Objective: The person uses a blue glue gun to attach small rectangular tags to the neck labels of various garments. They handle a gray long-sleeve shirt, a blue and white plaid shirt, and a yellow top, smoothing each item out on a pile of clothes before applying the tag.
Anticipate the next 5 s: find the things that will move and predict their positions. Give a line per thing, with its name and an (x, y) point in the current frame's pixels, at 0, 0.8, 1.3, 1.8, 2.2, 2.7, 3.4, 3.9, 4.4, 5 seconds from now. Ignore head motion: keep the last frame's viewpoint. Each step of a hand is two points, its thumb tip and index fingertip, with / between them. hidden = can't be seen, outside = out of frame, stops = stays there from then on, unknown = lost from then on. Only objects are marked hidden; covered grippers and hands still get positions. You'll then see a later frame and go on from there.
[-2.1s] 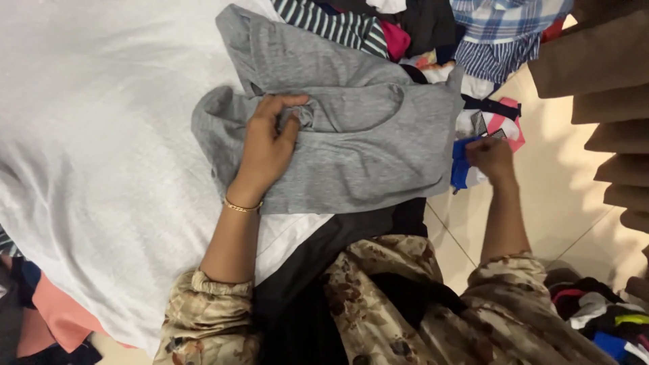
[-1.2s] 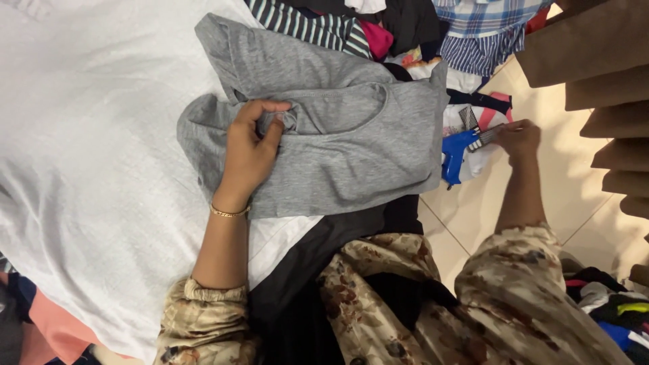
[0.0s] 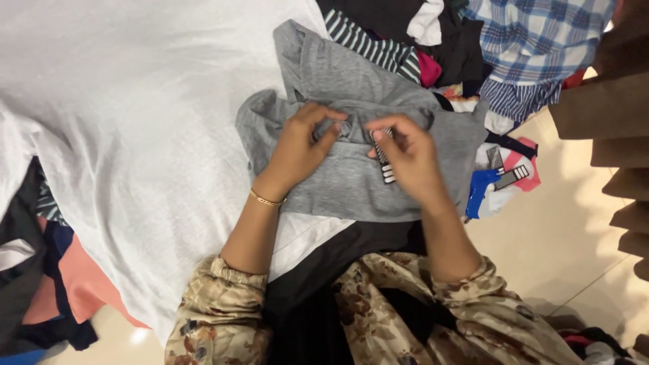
gray T-shirt: (360, 142) (353, 143) (352, 149) (350, 146) (348, 147) (347, 149) (343, 152) (343, 153) (343, 148) (351, 145)
black and white striped tag: (384, 157) (375, 154) (367, 138) (365, 156) (368, 152) (368, 147) (352, 154) (351, 152) (357, 150) (361, 147)
left hand: (339, 126)/(347, 115) (332, 130)/(337, 121) (339, 139)/(336, 130) (340, 144)/(337, 121) (338, 144)/(339, 138) (341, 145)/(341, 135) (340, 148)/(342, 136) (338, 143)/(344, 134) (337, 142)/(342, 132) (341, 134)/(345, 133)
right hand: (375, 131)/(369, 120) (357, 129)/(354, 124) (351, 134)/(349, 132) (352, 134)/(350, 134) (355, 128)/(354, 128) (365, 144)/(384, 109) (352, 147)/(350, 131) (353, 145)/(350, 129) (407, 137)/(408, 124) (472, 191)/(494, 183)

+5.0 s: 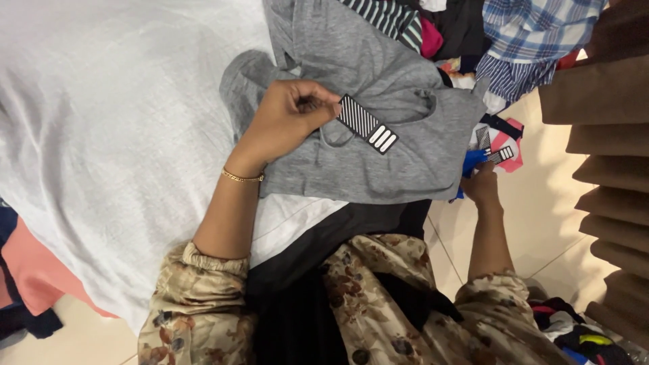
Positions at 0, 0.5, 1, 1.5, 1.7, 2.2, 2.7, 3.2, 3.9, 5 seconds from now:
gray T-shirt: (350, 122) (348, 122) (349, 118) (338, 113) (337, 115) (341, 113) (340, 114) (341, 111) (345, 117) (357, 114)
black and white striped tag: (366, 124) (367, 126) (365, 125) (357, 121) (355, 122) (345, 116) (360, 113) (375, 109) (370, 132) (366, 124)
blue tagging gun: (473, 162) (520, 165) (534, 159) (384, 149) (374, 150) (380, 156) (372, 151) (379, 150) (437, 142) hidden
left hand: (340, 108)/(344, 107) (340, 110)/(345, 107) (338, 110)/(344, 107) (336, 115)/(340, 106) (335, 114)/(340, 107) (339, 117)/(339, 107) (339, 121)/(345, 114) (339, 120)/(334, 108) (348, 117)/(335, 117) (328, 87)/(322, 85)
right hand: (459, 172)/(480, 165) (532, 170)/(506, 155) (531, 191)/(508, 152) (376, 177)/(372, 139) (365, 179)/(369, 155) (370, 178)/(363, 164) (368, 175)/(363, 156) (363, 161)/(369, 180) (423, 162)/(436, 146) (418, 140)/(419, 131)

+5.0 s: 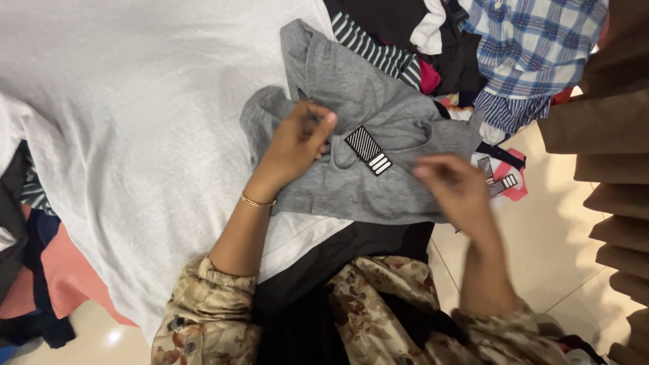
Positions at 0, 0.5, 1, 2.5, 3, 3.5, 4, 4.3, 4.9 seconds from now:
gray T-shirt: (360, 142) (357, 142) (373, 147) (364, 149) (399, 159) (408, 164) (416, 157) (417, 151) (403, 149)
black and white striped tag: (368, 150) (373, 174) (387, 135) (341, 144) (382, 139) (410, 148) (402, 150) (398, 156) (339, 141)
left hand: (335, 118)/(330, 117) (340, 133)/(347, 97) (353, 123)/(369, 120) (326, 126)/(330, 106) (354, 122)/(349, 99) (373, 129)/(370, 106) (364, 127)/(356, 97) (331, 105)/(342, 104) (315, 168)/(334, 146)
right hand: (417, 166)/(418, 158) (381, 191)/(391, 171) (399, 127)/(397, 123) (440, 143)/(452, 133) (595, 138)/(620, 138) (608, 166)/(621, 170) (597, 164)/(616, 173) (586, 160)/(592, 168) (546, 189)/(525, 173)

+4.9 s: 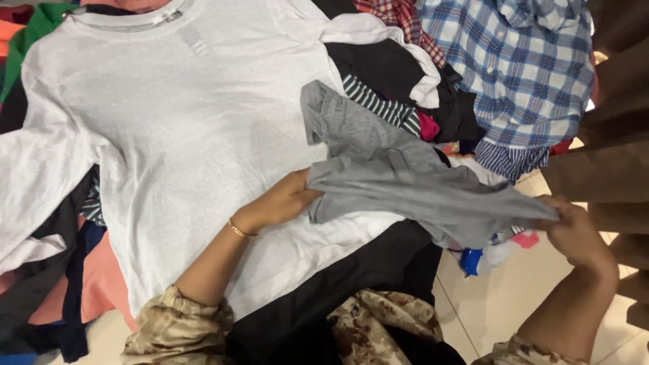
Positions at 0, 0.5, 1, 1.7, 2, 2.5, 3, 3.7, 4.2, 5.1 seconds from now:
gray T-shirt: (406, 182) (374, 173) (255, 242) (253, 119) (261, 126) (257, 130) (263, 123) (268, 118) (264, 113) (266, 145)
black and white striped tag: (346, 169) (296, 153) (228, 82) outside outside outside stops
left hand: (325, 191)/(342, 174) (232, 242)/(226, 234) outside outside (84, 74)/(54, 35) (177, 219)/(138, 206) (164, 223)/(162, 225) (214, 257)/(170, 195) (228, 230)/(234, 174) (184, 309)/(179, 294)
right hand: (548, 227)/(526, 211) (508, 109)/(493, 92) (315, 95)/(316, 96) outside outside (333, 147)/(330, 120) (375, 171)/(384, 171) (429, 163)/(419, 147) (413, 150)/(403, 141) (396, 190)/(403, 181)

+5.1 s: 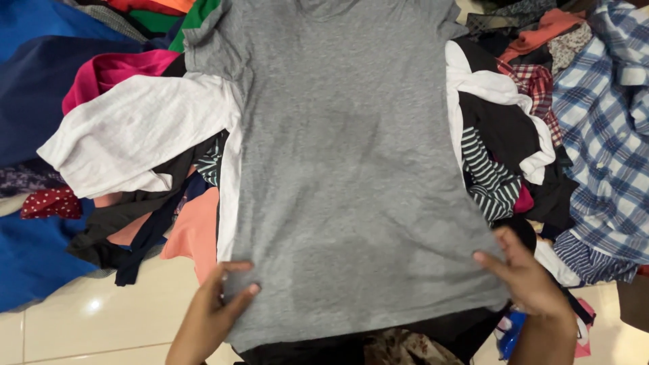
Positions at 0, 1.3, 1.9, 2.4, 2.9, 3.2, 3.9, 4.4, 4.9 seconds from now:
gray T-shirt: (350, 157) (351, 152) (340, 137) stops
left hand: (254, 288)/(251, 272) (304, 107)/(284, 86) (268, 77)/(240, 52) (266, 77)/(240, 52) (268, 80)/(240, 53) (263, 78)/(228, 50) (300, 129)/(290, 104) (268, 211)/(251, 181) (425, 205)/(443, 193)
right hand: (479, 253)/(488, 246) (339, 125)/(344, 98) (336, 14)/(326, 3) outside (283, 63)/(284, 40) (370, 35)/(393, 7) (392, 141)/(412, 117) (453, 241)/(457, 210) (534, 224)/(533, 220)

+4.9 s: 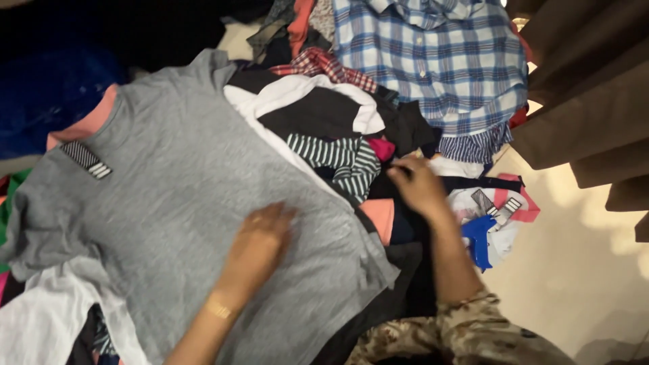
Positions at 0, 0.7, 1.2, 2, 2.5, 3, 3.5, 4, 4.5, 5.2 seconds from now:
blue and white plaid shirt: (434, 56) (434, 56) (426, 54) (382, 80) (380, 102) (372, 136) (360, 156) (360, 199) (356, 227) (370, 240)
left hand: (288, 233)/(294, 212) (370, 67)/(355, 50) (359, 45)/(356, 51) (327, 98)/(326, 67) (321, 63)/(303, 66) (251, 142)/(266, 156) (308, 123)/(305, 129) (250, 214)/(244, 231) (261, 290)/(241, 296) (262, 279)/(264, 287)
right hand: (391, 171)/(391, 166) (374, 163)/(379, 167) (374, 154)/(378, 161) (420, 144)/(419, 145) (491, 79)/(473, 85) (518, 161)/(507, 151) (464, 151)/(446, 157) (501, 182)/(496, 172) (469, 217)/(481, 190) (486, 219)/(494, 219)

